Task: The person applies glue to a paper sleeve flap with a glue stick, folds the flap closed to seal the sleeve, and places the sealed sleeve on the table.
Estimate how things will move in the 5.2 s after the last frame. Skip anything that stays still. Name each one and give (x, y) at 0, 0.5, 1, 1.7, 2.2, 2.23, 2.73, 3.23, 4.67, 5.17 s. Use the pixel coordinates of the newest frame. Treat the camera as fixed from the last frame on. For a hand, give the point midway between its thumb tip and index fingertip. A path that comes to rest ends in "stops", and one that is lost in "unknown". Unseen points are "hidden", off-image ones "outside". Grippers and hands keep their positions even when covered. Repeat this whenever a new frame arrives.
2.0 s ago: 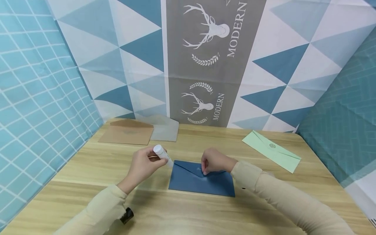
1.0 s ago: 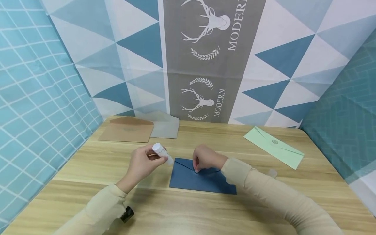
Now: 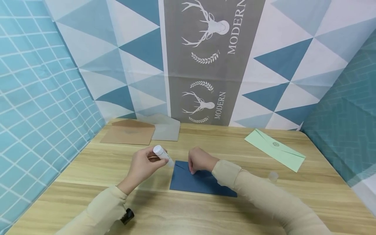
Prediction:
dark blue envelope: (203, 180) (204, 179) (203, 179) (204, 180) (204, 180) (204, 180) (203, 180) (199, 177) hidden (262, 149)
right hand: (189, 174) (194, 176) (203, 175) (217, 168) (227, 170) (227, 170) (227, 170) (224, 163) unknown

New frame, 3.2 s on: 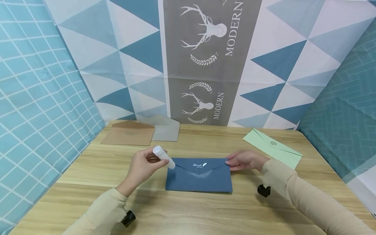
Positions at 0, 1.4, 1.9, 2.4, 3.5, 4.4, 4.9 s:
white glue stick: (164, 157) (164, 158) (162, 158) (157, 160) (127, 133) (131, 136) (136, 138)
dark blue envelope: (199, 175) hidden (261, 147) stops
brown kraft envelope: (129, 135) (129, 135) (129, 135) (129, 135) (135, 134) (143, 146) (149, 154)
left hand: (163, 159) (163, 159) (161, 160) (155, 161) (126, 134) (130, 137) (134, 138)

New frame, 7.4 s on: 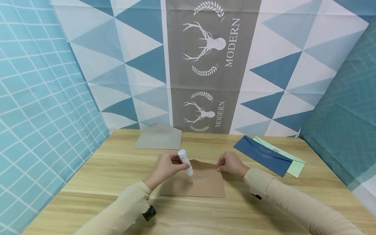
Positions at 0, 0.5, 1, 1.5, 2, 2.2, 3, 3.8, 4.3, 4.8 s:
white glue stick: (186, 163) (200, 169) (214, 168) (216, 168) (214, 167) (213, 167) (199, 166) (189, 165) (197, 164) (214, 168)
brown kraft envelope: (193, 181) (203, 184) stops
left hand: (185, 165) (199, 171) (214, 172) (216, 172) (213, 171) (212, 170) (197, 170) (187, 169) (195, 167) (213, 172)
right hand: (215, 170) (224, 172) stops

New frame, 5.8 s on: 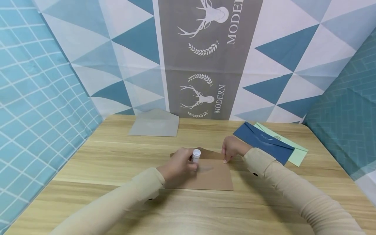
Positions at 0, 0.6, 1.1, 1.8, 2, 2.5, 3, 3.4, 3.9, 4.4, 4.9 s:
white glue stick: (196, 159) (185, 151) (205, 162) (199, 162) (195, 162) (171, 148) (157, 142) (155, 141) (156, 143) (158, 146) (157, 146)
brown kraft envelope: (200, 174) (200, 174) (201, 174) (201, 174) (201, 174) (205, 171) (208, 168) stops
left hand: (193, 165) (185, 155) (204, 166) (197, 167) (192, 166) (169, 151) (154, 144) (152, 144) (154, 145) (155, 148) (156, 149)
right hand: (222, 161) (223, 161) (223, 161) (223, 161) (223, 161) (227, 159) (217, 148) (204, 151) (203, 167) (203, 169) (208, 167)

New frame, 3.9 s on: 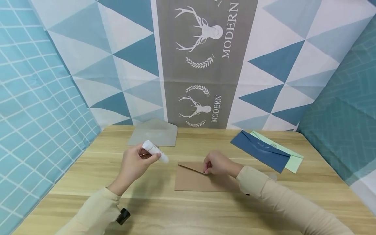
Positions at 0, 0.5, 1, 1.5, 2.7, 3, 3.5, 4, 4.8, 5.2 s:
white glue stick: (156, 151) (158, 154) (157, 154) (158, 155) (161, 157) (163, 157) (165, 158) (164, 158) stops
left hand: (154, 154) (155, 156) (156, 157) (156, 157) (159, 160) (161, 159) (164, 160) stops
right hand: (202, 175) (202, 177) (207, 175) (213, 173) (219, 170) (205, 174) (201, 172) (197, 172) (215, 164) (230, 166)

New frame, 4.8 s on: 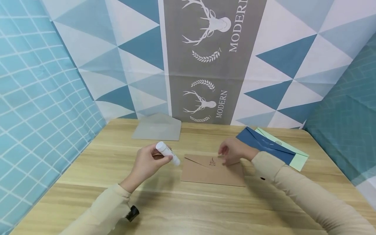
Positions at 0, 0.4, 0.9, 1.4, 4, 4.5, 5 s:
white glue stick: (168, 153) (167, 155) (166, 155) (166, 156) (158, 157) stops
brown kraft envelope: (213, 170) (214, 170) (213, 170) (213, 166) hidden hidden (263, 147)
left hand: (167, 155) (166, 157) (165, 157) (164, 158) (156, 159) stops
right hand: (219, 160) (234, 162) (236, 163) (236, 155) unknown

